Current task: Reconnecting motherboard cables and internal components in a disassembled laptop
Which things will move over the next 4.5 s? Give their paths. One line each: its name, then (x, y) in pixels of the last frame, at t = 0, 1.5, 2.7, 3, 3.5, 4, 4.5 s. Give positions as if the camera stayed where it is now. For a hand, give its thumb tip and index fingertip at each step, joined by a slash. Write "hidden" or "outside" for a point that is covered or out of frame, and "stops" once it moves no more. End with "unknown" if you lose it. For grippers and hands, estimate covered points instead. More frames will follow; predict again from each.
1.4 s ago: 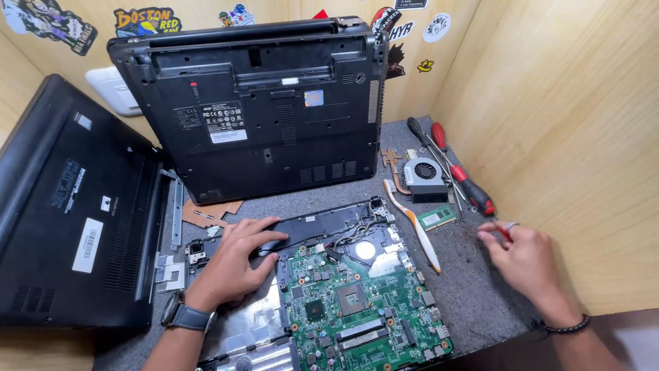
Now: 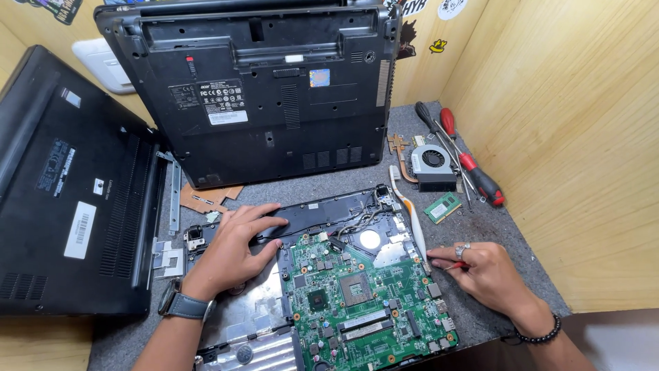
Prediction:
small red precision screwdriver: (460, 266) (418, 285) (457, 269) (456, 271) (448, 278) stops
right hand: (446, 263)/(427, 250) (427, 273)/(443, 276) (454, 274)/(452, 269) (452, 274)/(450, 269) (429, 289)/(440, 278) (446, 276)/(443, 272) (437, 280)/(445, 276)

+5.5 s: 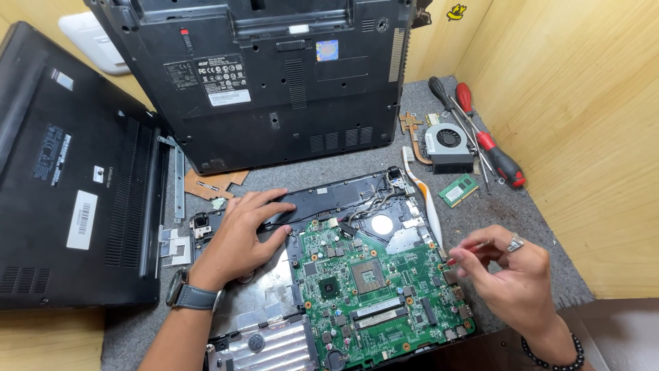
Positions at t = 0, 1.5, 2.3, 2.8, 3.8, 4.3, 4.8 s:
right hand: (450, 253)/(459, 251) (465, 260)/(456, 257) (462, 264)/(462, 240) (457, 258)/(456, 248) unknown

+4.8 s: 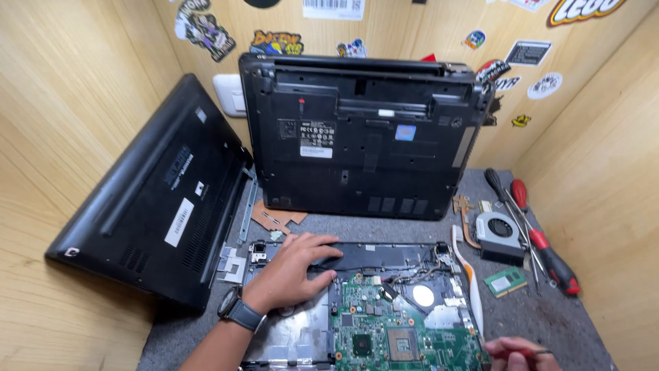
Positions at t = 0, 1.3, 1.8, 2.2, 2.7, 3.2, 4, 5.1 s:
small red precision screwdriver: hidden (501, 350) (507, 362) (509, 348) (520, 351) (536, 357) (518, 354) hidden
right hand: (516, 352)/(505, 342) (488, 348)/(487, 346) (487, 351)/(491, 354) (486, 344)/(493, 340) (484, 337)/(499, 331) (499, 333)/(515, 338) (493, 348)/(492, 323) (543, 345)/(531, 336)

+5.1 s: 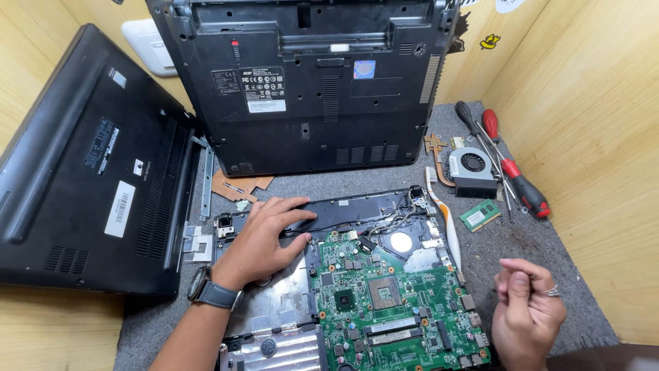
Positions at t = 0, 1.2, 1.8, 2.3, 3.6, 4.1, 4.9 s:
right hand: (518, 271)/(505, 265) (501, 220)/(515, 240) (525, 210)/(519, 212) (492, 218)/(510, 221) (543, 220)/(529, 221) (521, 228)/(519, 229) (511, 355)/(489, 349)

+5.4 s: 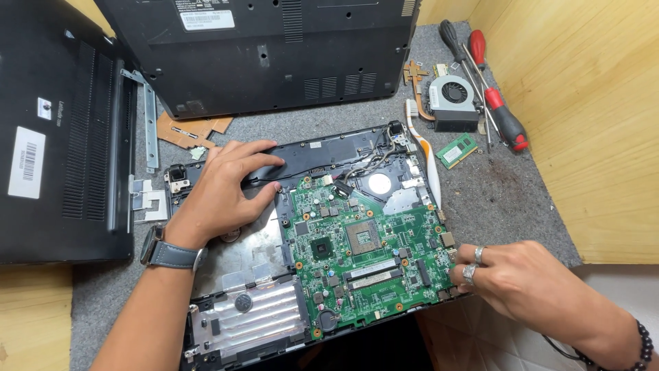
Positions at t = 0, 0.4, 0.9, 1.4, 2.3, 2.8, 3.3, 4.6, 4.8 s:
small red precision screwdriver: hidden hidden hidden (490, 281) (495, 279) (492, 284) (525, 268) (524, 215) (525, 217)
right hand: (465, 278)/(468, 283) (454, 284)/(464, 286) (548, 281)/(536, 273) (515, 282)/(511, 272) (487, 292)/(500, 271) (478, 295)/(489, 279) (512, 275)/(510, 265) (497, 201)/(493, 198) (496, 205)/(493, 203)

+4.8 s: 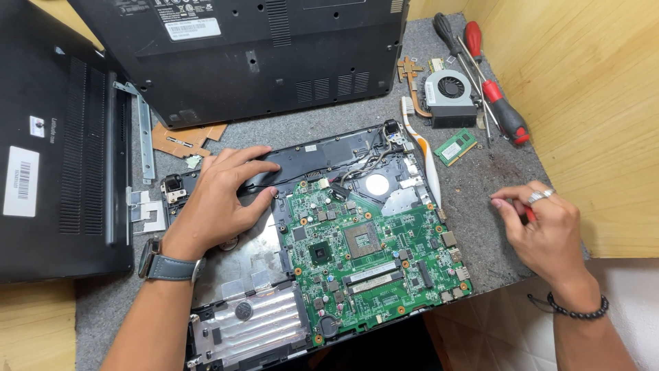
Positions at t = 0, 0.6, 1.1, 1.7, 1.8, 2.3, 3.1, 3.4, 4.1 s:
small red precision screwdriver: (528, 213) (519, 308) (498, 308) (559, 288) (569, 298) (521, 276) (509, 278) (516, 275) (516, 270)
right hand: (498, 202)/(494, 200) (474, 289)/(467, 281) (479, 281)/(468, 287) (523, 280)/(513, 266) (539, 298)/(538, 279) (489, 288)/(489, 289) (479, 287)/(480, 288) (481, 284)/(486, 287) (483, 280)/(487, 284)

